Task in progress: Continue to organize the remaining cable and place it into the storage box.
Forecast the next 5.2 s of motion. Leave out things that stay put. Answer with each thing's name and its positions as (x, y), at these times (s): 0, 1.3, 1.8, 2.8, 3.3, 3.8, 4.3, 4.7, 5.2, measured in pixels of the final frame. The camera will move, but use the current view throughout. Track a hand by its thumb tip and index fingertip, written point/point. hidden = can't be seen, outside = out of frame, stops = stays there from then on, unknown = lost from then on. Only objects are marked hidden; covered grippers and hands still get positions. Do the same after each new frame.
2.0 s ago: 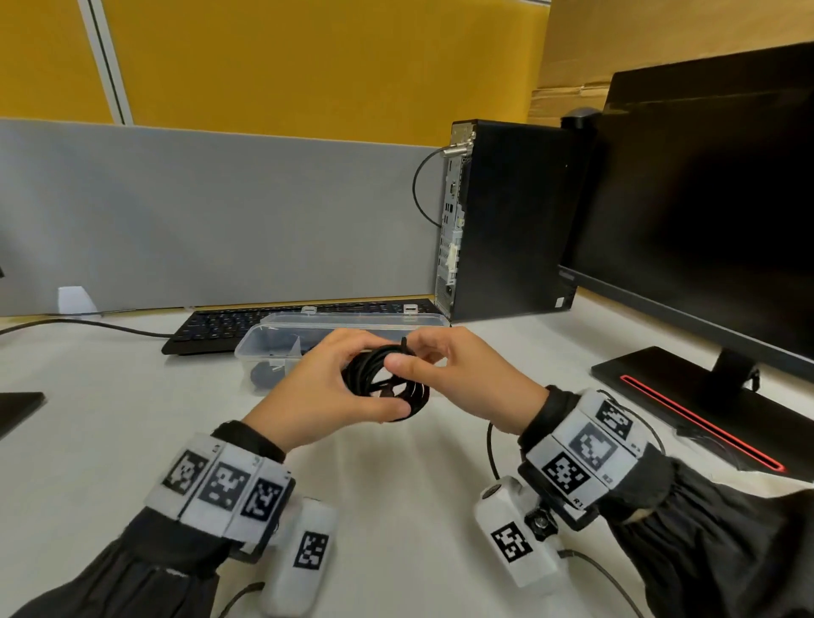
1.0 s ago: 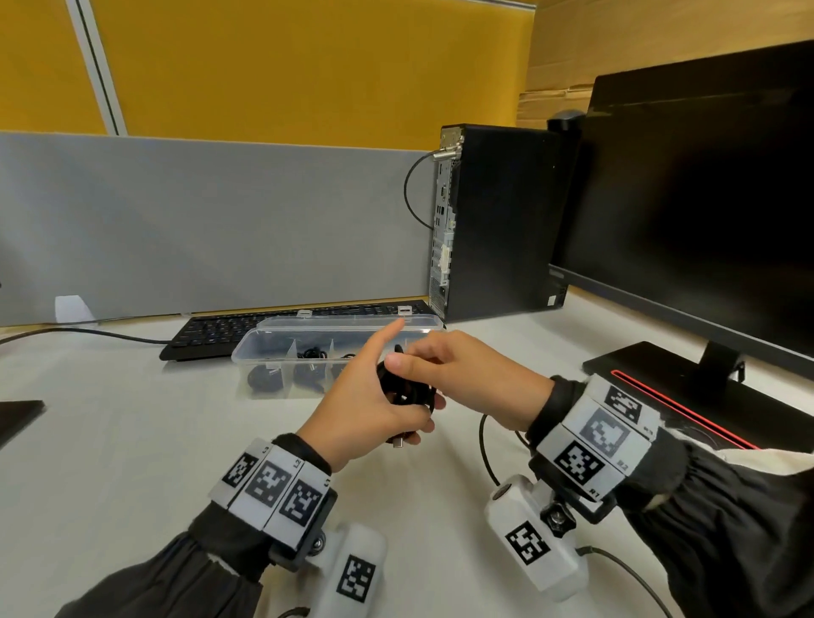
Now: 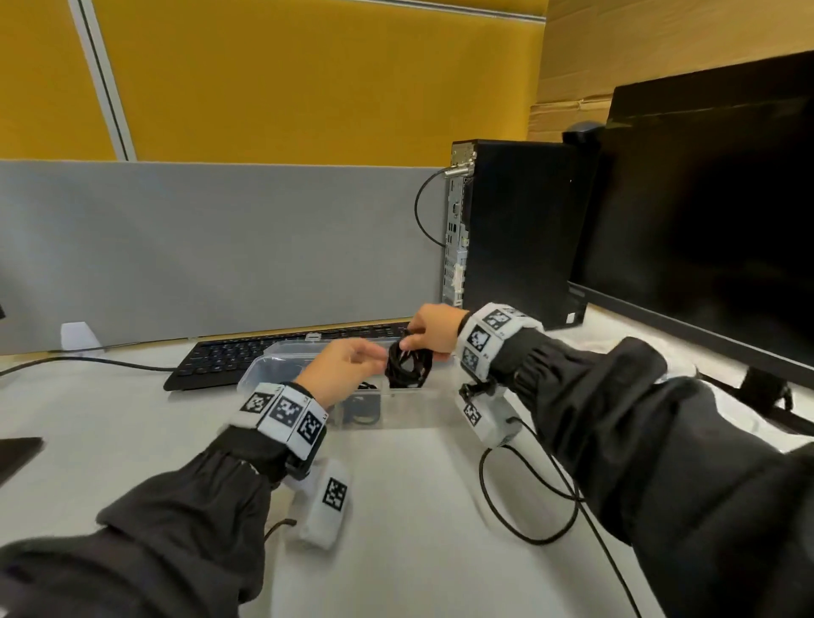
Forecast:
black USB cable: (408, 364) (406, 387) (406, 399) stops
black USB cable: (532, 497) (532, 497) (532, 497) (582, 407) (525, 335) (487, 527) (442, 383) (498, 541) (423, 395)
left hand: (386, 365)/(391, 359) (394, 371)/(382, 389) (398, 369)/(387, 401) (401, 324)/(354, 351) (282, 363)/(233, 389) (429, 335)/(405, 381) (326, 221)/(372, 206) (365, 262)/(355, 278) (373, 240)/(408, 232)
right hand: (399, 342)/(414, 352) (401, 368)/(402, 360) (409, 317)/(404, 313) (531, 283)/(583, 304) (619, 297)/(672, 324) (412, 360)/(420, 390) (434, 395)/(416, 412) (449, 374)/(469, 407) (415, 394)/(402, 414)

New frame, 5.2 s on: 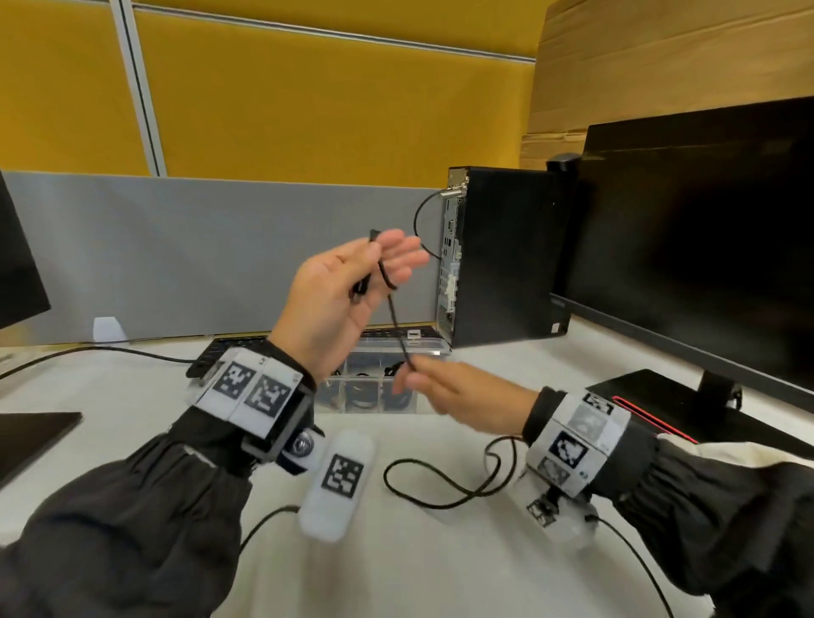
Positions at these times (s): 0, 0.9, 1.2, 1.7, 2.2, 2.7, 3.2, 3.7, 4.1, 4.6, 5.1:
black USB cable: (407, 357) (468, 405) (434, 376) (438, 394) (431, 488) (376, 380) (375, 291) (357, 357) (380, 356) (385, 350) (388, 274)
left hand: (375, 247)/(402, 242) (426, 329)/(405, 353) (386, 328)/(362, 329) (367, 324)/(342, 338) (402, 407)/(368, 405) (341, 306)/(319, 338) (211, 273)/(191, 308) (377, 315)/(365, 352) (373, 332)/(370, 341) (371, 336)/(366, 339) (373, 227)/(411, 229)
right hand: (406, 374)/(395, 392) (414, 331)/(415, 356) (415, 393)/(420, 398) (427, 385)/(471, 396) (511, 197)/(502, 242) (407, 390)/(411, 406) (519, 313)/(520, 342) (438, 302)/(404, 304) (371, 337)/(369, 331) (364, 350)/(359, 360) (407, 356)/(396, 368)

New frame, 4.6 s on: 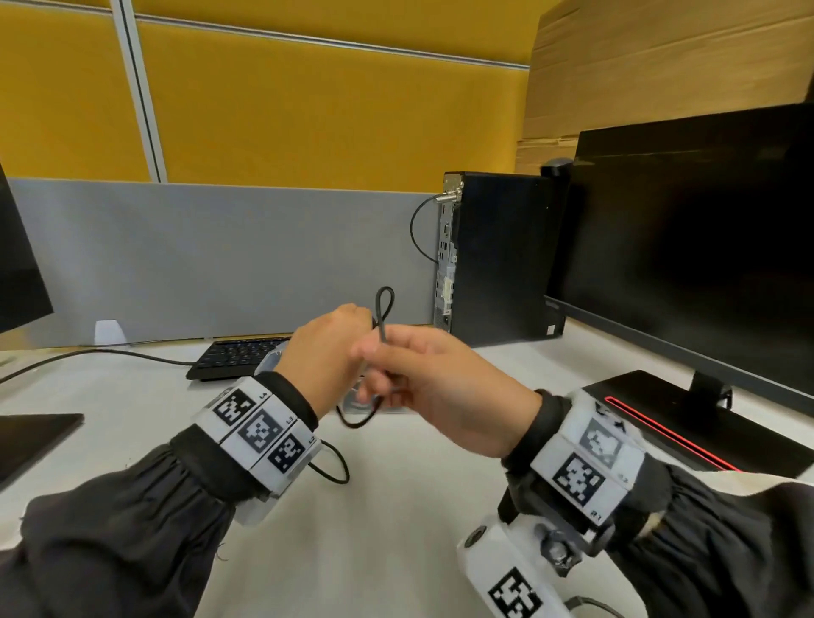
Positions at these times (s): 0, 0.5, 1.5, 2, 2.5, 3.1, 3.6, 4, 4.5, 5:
black USB cable: (379, 350) (381, 277) (380, 303) (345, 286) (371, 317) (376, 294) (377, 325) (381, 330) (389, 304) (393, 364)
left hand: (366, 337)/(361, 340) (367, 232)/(403, 234) (378, 307)/(405, 303) (306, 278)/(284, 300) (359, 306)/(342, 340) (392, 286)/(399, 324) (394, 296)/(408, 322) (385, 299)/(410, 328) (389, 275)/(415, 282) (398, 315)/(384, 386)
right hand: (359, 350)/(354, 359) (401, 357)/(391, 368) (387, 354)/(386, 389) (416, 372)/(427, 401) (375, 332)/(375, 303) (377, 360)/(390, 378) (418, 345)/(417, 358) (418, 335)/(422, 350) (398, 357)/(393, 390) (390, 367)/(403, 349)

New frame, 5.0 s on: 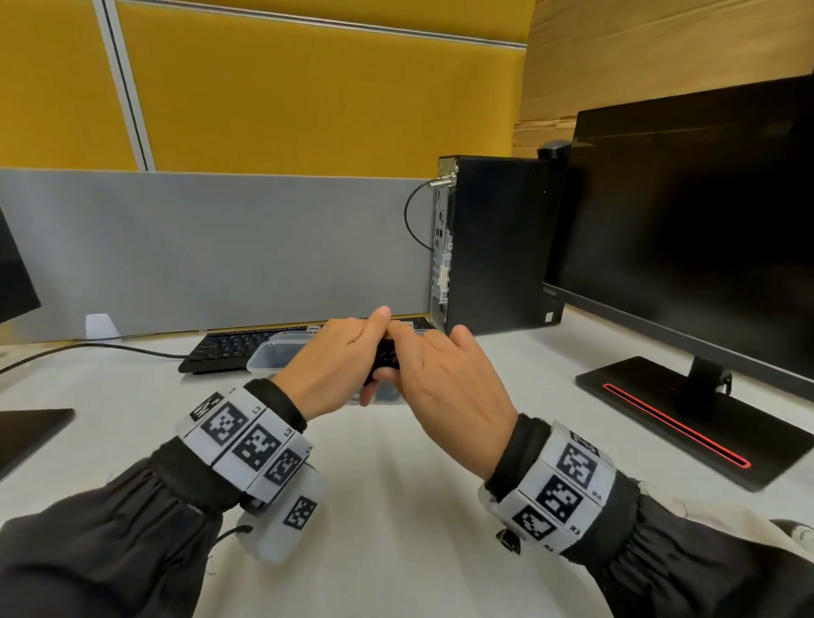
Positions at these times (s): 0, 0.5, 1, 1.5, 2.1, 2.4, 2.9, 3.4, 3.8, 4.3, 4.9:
black USB cable: (384, 354) (362, 365) (364, 348) (349, 361) (362, 355) (361, 348) (356, 343) (365, 347) (359, 342) (351, 329) (356, 333)
left hand: (388, 304)/(375, 376) (383, 326)/(366, 315) (359, 332)/(375, 313) (350, 330)/(361, 327) (360, 333)/(378, 324) (351, 328)/(370, 317) (344, 325)/(367, 315) (357, 332)/(377, 323) (349, 329)/(370, 319) (346, 323)/(350, 308) (362, 314)/(369, 304)
right hand: (380, 357)/(394, 338) (370, 347)/(369, 345) (381, 329)/(379, 355) (371, 346)/(372, 340) (385, 337)/(386, 344) (373, 334)/(365, 333) (369, 314)/(351, 329) (371, 352)/(364, 337) (358, 349)/(354, 335) (367, 321)/(381, 324) (364, 331)/(377, 326)

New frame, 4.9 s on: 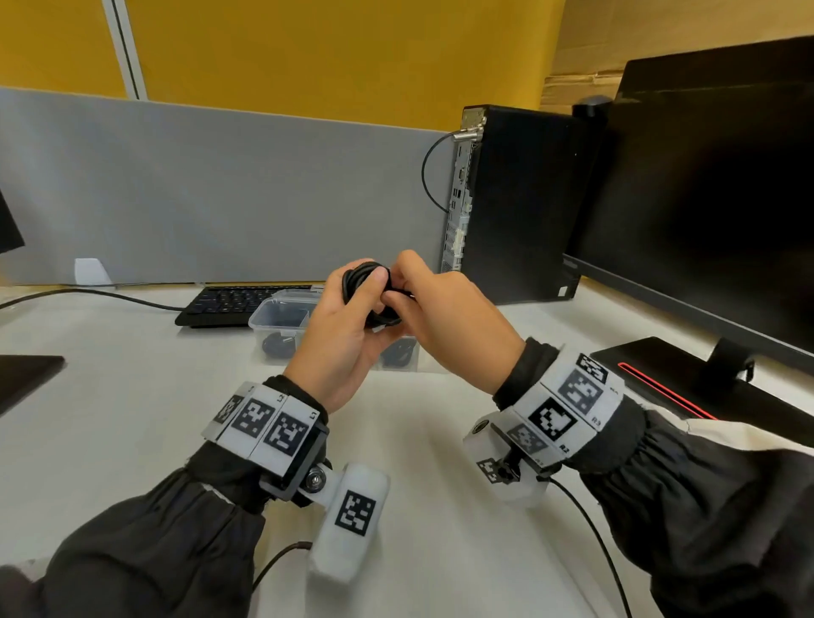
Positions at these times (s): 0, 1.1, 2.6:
black USB cable: (373, 293) (447, 276) (435, 345)
left hand: (381, 272)/(387, 262) (443, 286)/(436, 266) (400, 329)/(405, 330)
right hand: (382, 290)/(396, 287) (457, 271)/(447, 281) (441, 346)/(432, 331)

